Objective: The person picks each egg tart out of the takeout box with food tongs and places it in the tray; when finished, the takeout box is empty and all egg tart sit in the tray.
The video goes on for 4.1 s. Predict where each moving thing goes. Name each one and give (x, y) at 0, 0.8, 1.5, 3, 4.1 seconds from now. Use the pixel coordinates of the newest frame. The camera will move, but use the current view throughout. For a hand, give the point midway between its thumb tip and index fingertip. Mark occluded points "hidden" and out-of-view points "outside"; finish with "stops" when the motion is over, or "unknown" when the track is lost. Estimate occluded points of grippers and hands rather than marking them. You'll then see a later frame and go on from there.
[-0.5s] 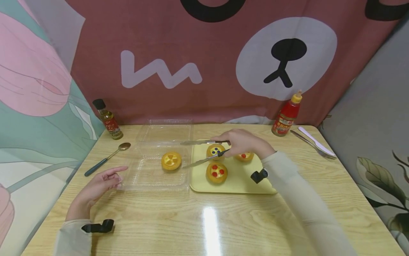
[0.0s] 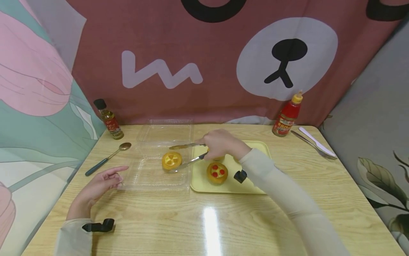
metal food tongs with black handles: (198, 151) (192, 156) (191, 156) (242, 151) (282, 176)
egg tart with yellow fruit topping: (172, 161) (172, 161) (170, 160) (211, 148) (251, 175)
right hand: (202, 150) (198, 158) (193, 157) (245, 153) (287, 178)

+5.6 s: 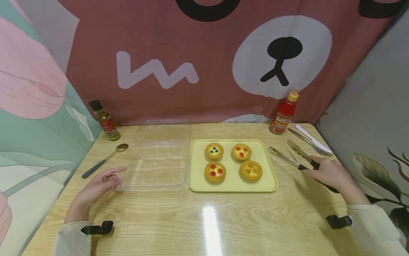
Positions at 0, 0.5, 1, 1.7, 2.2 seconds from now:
metal food tongs with black handles: (304, 163) (300, 160) (297, 164) (292, 165) (293, 166)
right hand: (308, 164) (304, 160) (298, 170) (294, 171) (308, 165)

